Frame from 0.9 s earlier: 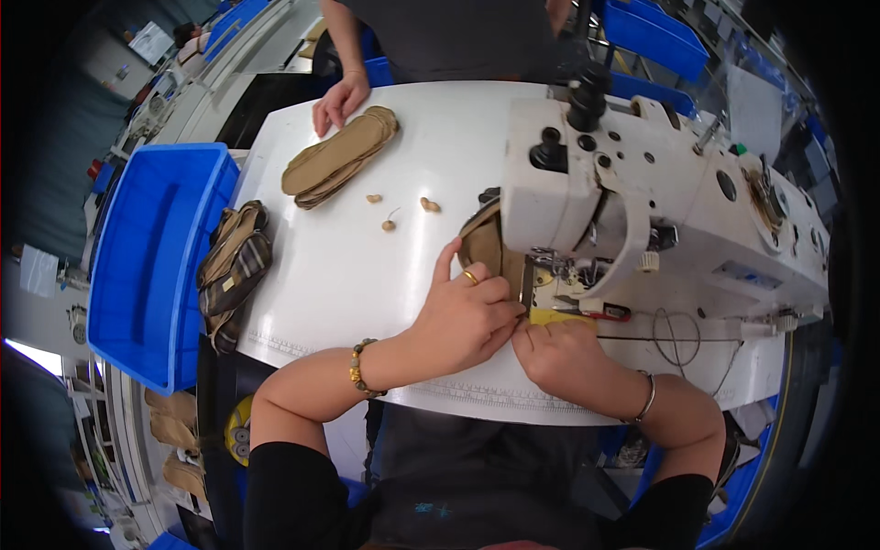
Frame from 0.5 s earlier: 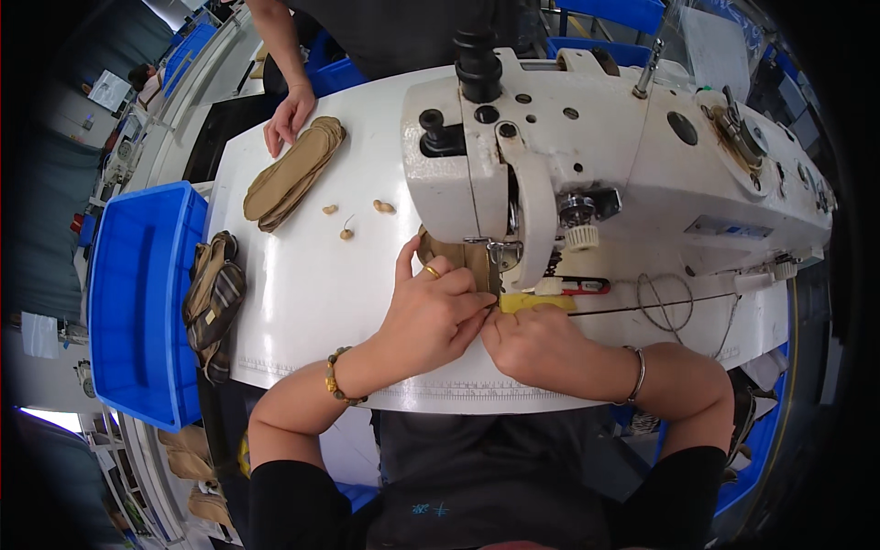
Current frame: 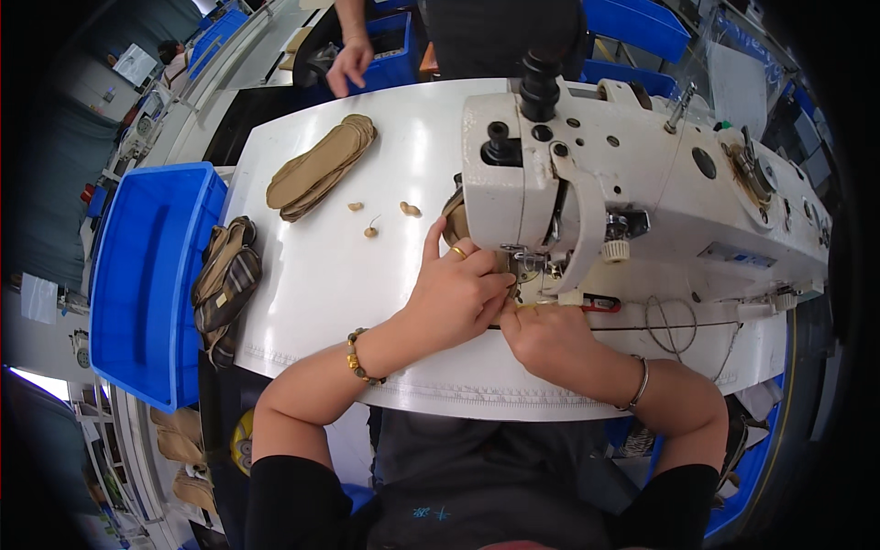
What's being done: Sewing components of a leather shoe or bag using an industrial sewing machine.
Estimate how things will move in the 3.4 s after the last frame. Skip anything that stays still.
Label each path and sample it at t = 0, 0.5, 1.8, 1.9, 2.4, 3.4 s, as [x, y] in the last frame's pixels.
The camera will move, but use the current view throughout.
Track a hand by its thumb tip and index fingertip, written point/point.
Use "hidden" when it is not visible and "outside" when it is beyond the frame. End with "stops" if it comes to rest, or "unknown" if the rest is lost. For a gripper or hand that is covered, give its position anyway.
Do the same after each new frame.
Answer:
plaid pouch with tan lining: [462, 231] [482, 241] stops
large peanut: [410, 209] [410, 209] [505, 331] [501, 334] hidden hidden
left hand: [500, 296]/[506, 285] [398, 206]/[370, 179] [464, 262]/[439, 242] [401, 226]/[362, 190] [405, 203]/[387, 204] [518, 421]/[508, 435]
right hand: [517, 329]/[514, 315] [524, 321]/[515, 303] [501, 335]/[516, 330] [500, 339]/[515, 337] [496, 334]/[517, 333] [516, 435]/[520, 425]

